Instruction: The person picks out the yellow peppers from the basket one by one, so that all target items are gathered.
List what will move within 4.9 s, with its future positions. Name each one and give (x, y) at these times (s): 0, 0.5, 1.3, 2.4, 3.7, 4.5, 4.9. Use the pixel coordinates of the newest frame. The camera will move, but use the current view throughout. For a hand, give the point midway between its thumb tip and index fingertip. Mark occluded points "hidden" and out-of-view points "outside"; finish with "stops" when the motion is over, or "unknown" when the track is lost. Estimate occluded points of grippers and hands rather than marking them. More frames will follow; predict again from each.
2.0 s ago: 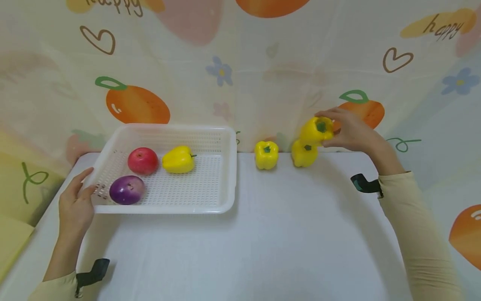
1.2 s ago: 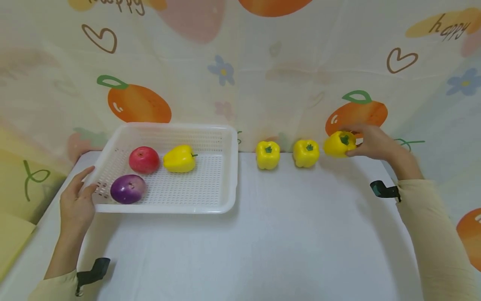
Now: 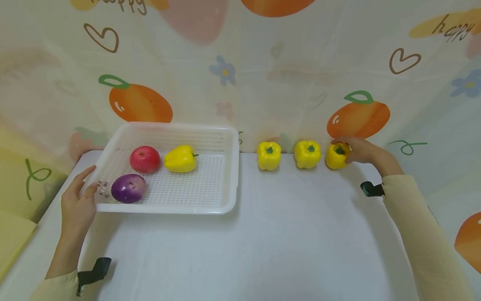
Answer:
right hand: (334, 153) (333, 145) (309, 132) (260, 129) (194, 139) (183, 141) (184, 152)

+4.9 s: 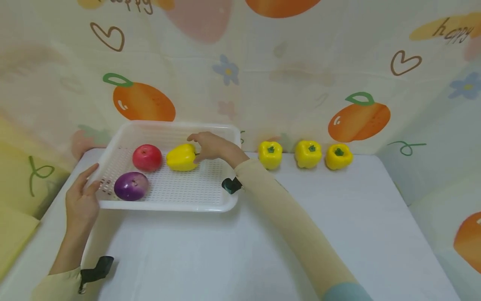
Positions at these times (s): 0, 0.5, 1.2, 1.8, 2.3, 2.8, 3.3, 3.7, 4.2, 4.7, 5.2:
yellow bell pepper: (182, 157) (183, 158) (181, 157) (187, 150) (194, 146) (208, 142) (219, 140) (232, 139) (251, 138) (275, 135) (305, 135)
right hand: (186, 151) (188, 153) (182, 152) (183, 148) (189, 144) (202, 141) (212, 139) (225, 138) (243, 137) (268, 134) (298, 135)

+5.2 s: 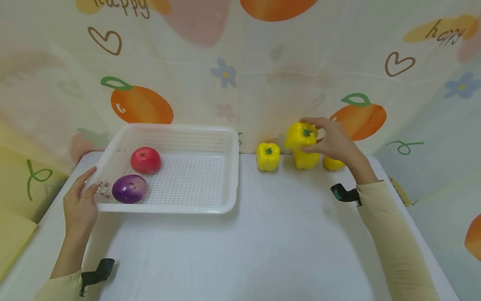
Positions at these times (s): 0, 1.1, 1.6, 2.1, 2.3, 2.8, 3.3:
yellow bell pepper: (301, 136) (358, 132) (368, 143) (365, 154) stops
right hand: (295, 136) (352, 132) (363, 142) (362, 153) stops

